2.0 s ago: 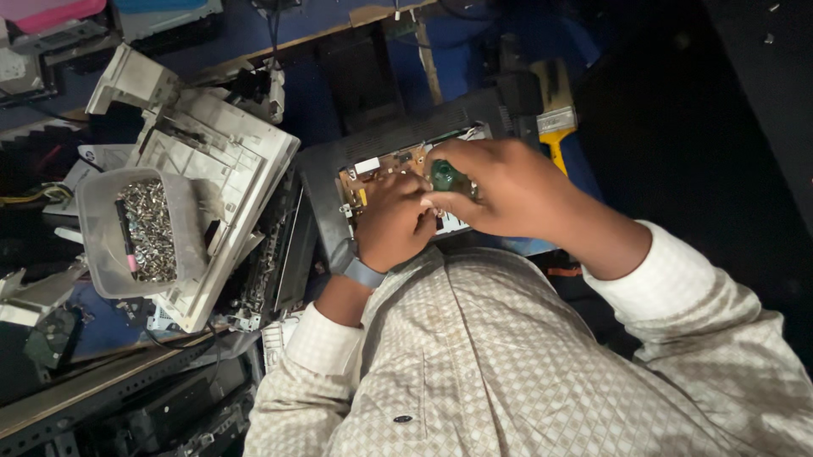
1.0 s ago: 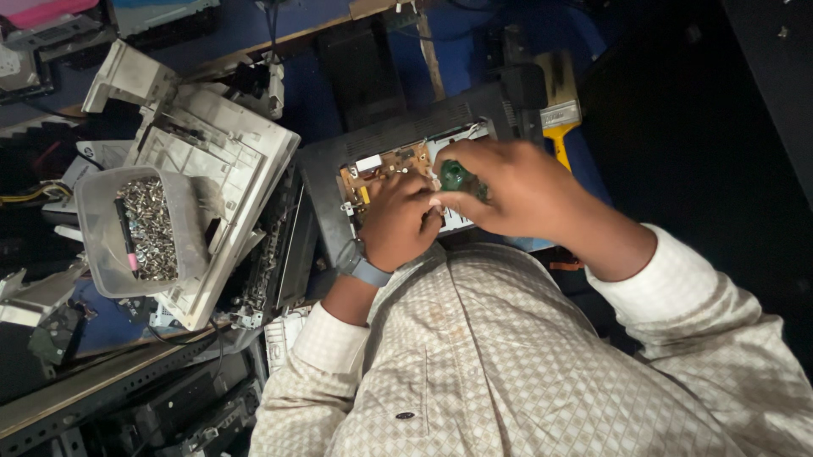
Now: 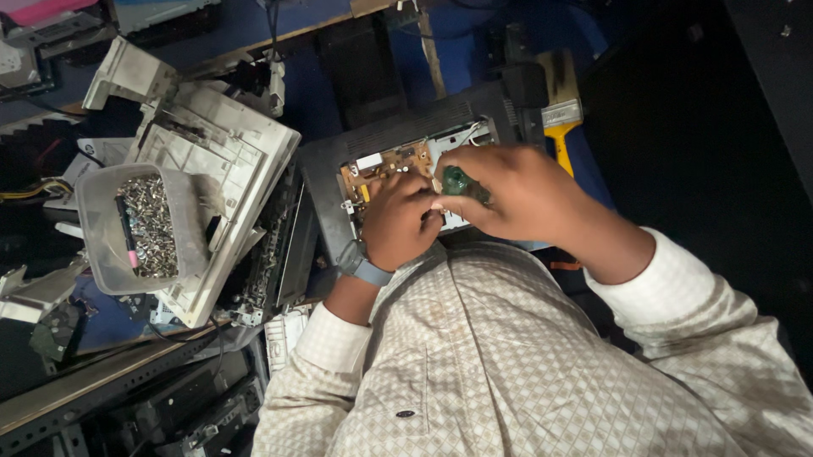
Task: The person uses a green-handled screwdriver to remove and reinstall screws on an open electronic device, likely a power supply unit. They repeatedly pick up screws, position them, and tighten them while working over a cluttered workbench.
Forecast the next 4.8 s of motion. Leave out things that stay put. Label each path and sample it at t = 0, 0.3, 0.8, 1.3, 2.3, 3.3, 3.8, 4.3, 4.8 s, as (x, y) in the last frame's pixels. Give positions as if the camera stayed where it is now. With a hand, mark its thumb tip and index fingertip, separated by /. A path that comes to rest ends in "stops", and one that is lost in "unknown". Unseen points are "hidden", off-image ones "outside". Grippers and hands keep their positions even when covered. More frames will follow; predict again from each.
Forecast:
green-handled screwdriver: (456, 182) (455, 183) (455, 196) (450, 207) hidden (450, 213) (453, 209) stops
left hand: (438, 215)/(438, 205) (437, 216)/(437, 208) (440, 219)/(436, 212) (442, 224)/(442, 208) (444, 215)/(445, 197) (472, 227)/(461, 199) (464, 227)/(462, 194) (458, 225)/(459, 208) (454, 219)/(448, 205)
right hand: (438, 211)/(445, 165) (438, 212)/(444, 168) (437, 226)/(444, 185) (429, 237)/(435, 192) (436, 226)/(445, 187) (427, 249)/(449, 204) (435, 232)/(448, 199) (438, 229)/(466, 200) (437, 213)/(457, 193)

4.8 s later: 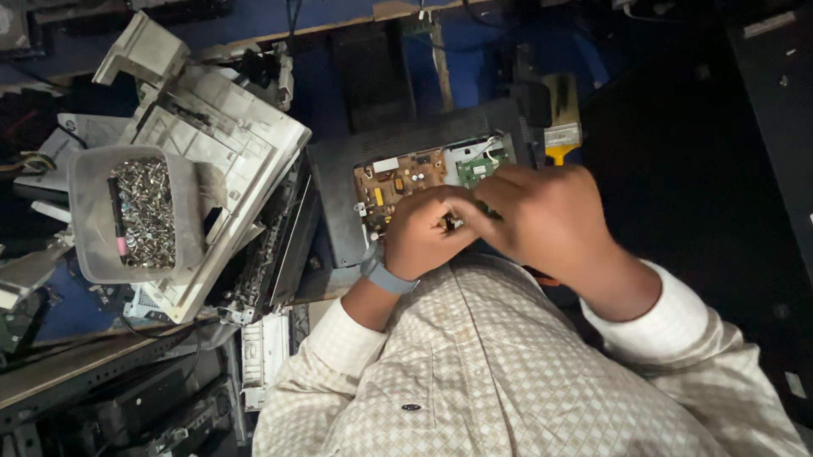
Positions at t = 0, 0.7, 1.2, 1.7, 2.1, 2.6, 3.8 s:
green-handled screwdriver: (480, 207) (465, 203) (464, 225) (384, 236) (371, 223) (350, 214) (369, 239)
left hand: (479, 221)/(475, 206) (467, 214)/(468, 208) (472, 227)/(480, 208) (405, 239)/(395, 218) (385, 228)/(374, 212) (353, 218)/(348, 201) (383, 244)/(372, 228)
right hand: (465, 213)/(486, 195) (487, 219)/(467, 191) (558, 186)/(578, 140) outside outside (510, 209)/(505, 202) (489, 217)/(480, 208)

